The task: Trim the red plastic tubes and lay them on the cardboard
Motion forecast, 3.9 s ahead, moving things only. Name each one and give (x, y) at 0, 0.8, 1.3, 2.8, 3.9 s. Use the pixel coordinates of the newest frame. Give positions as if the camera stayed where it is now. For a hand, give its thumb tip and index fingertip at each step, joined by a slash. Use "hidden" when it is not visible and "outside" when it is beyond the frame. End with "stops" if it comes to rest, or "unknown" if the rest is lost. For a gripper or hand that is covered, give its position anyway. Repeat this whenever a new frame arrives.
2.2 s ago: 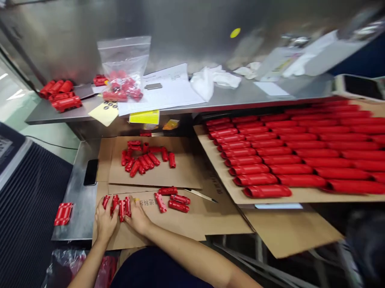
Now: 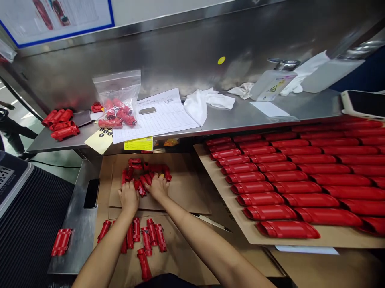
bunch of short red tubes: (143, 183) (148, 191) (156, 199) (176, 238) (164, 235)
left hand: (137, 190)/(133, 182) (144, 184)/(143, 184) (152, 191)/(151, 188) (164, 220)/(162, 217) (152, 248)/(145, 233)
right hand: (146, 183)/(155, 175) (152, 186)/(156, 182) (161, 202)/(158, 189) (193, 234)/(195, 227) (172, 249)/(175, 220)

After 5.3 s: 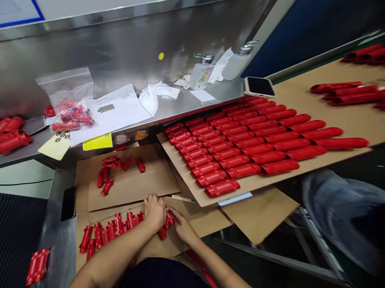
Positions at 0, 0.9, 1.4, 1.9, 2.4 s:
small bunch of short red tubes: (134, 164) (122, 161) (134, 164) (154, 185) (182, 214)
small bunch of short red tubes: (110, 162) hidden hidden (140, 200) (164, 219)
right hand: (172, 219)/(166, 207) (123, 166)/(125, 156) (127, 155)/(129, 155) unknown

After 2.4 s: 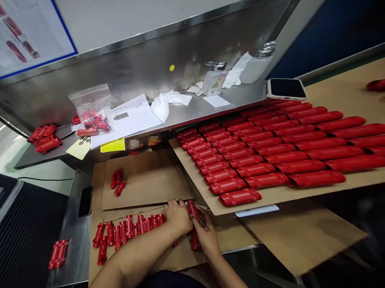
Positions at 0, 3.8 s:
left hand: (193, 219)/(185, 203) (126, 246)/(136, 232)

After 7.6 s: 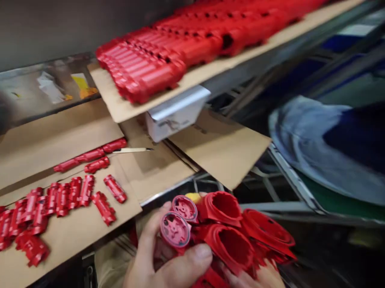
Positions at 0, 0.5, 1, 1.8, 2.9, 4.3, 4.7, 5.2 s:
bunch of short red tubes: (208, 232) (167, 220) hidden hidden hidden hidden hidden hidden
bunch of short red tubes: (69, 197) (69, 197) (69, 197) (79, 188) (93, 173) hidden hidden hidden
bunch of short red tubes: hidden hidden outside outside outside outside (28, 207) (18, 222)
short red plastic tube: hidden hidden hidden hidden hidden (45, 229) (49, 213) (28, 191)
left hand: (186, 246)/(165, 205) (172, 222)/(161, 205) (160, 238)/(154, 245) (48, 236)/(50, 222) (73, 168)/(75, 164) outside outside (0, 211)/outside

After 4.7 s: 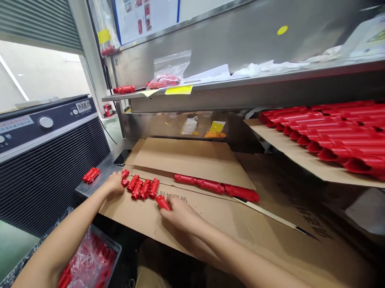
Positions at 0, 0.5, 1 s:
short red plastic tube: (163, 203) (156, 178) (154, 177)
left hand: (126, 183)/(123, 176) (136, 178)/(133, 177) (136, 177)/(133, 171)
right hand: (160, 207)/(164, 206) (143, 180)/(151, 177) (136, 179)/(150, 175)

